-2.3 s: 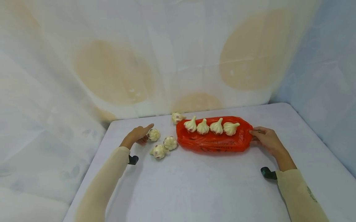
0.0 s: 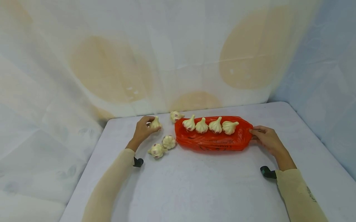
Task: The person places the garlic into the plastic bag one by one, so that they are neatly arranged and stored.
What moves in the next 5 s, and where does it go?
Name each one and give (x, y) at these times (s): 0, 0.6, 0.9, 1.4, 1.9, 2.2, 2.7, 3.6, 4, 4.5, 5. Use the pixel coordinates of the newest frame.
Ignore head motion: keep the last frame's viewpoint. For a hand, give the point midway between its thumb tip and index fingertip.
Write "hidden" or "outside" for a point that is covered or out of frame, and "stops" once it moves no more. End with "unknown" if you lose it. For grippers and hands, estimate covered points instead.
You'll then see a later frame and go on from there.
white garlic bulb: (156, 125) (170, 118) (179, 122) (185, 129) (186, 133) (186, 135) stops
left hand: (159, 123) (173, 118) (182, 121) (188, 129) (189, 132) (189, 134) stops

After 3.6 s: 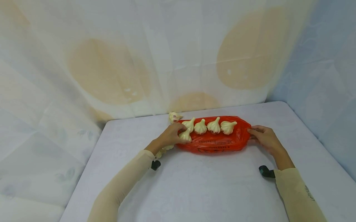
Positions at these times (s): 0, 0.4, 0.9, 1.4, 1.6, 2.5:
left hand: (189, 136) (189, 136) (189, 137) (189, 137) (189, 136) (182, 117)

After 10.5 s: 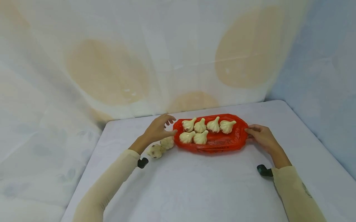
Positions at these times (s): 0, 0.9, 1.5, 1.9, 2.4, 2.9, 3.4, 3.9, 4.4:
white garlic bulb: (167, 142) (167, 142) (168, 141) (167, 138) (167, 129) (164, 129) (164, 129) (164, 129) (163, 124)
left hand: (176, 126) (168, 136) (168, 135) (167, 133) (165, 130) (164, 130) (165, 129) (165, 129) (164, 124)

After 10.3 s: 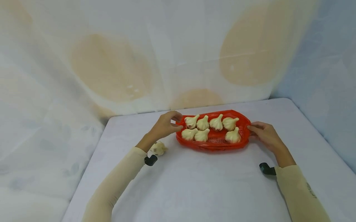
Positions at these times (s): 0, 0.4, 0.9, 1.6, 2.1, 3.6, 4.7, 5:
white garlic bulb: (159, 149) (159, 149) (159, 149) (159, 148) (162, 143) (162, 146) (161, 132) (159, 133)
left hand: (184, 122) (162, 130) (152, 146) (153, 148) (154, 144) (165, 142) (164, 133) (163, 134)

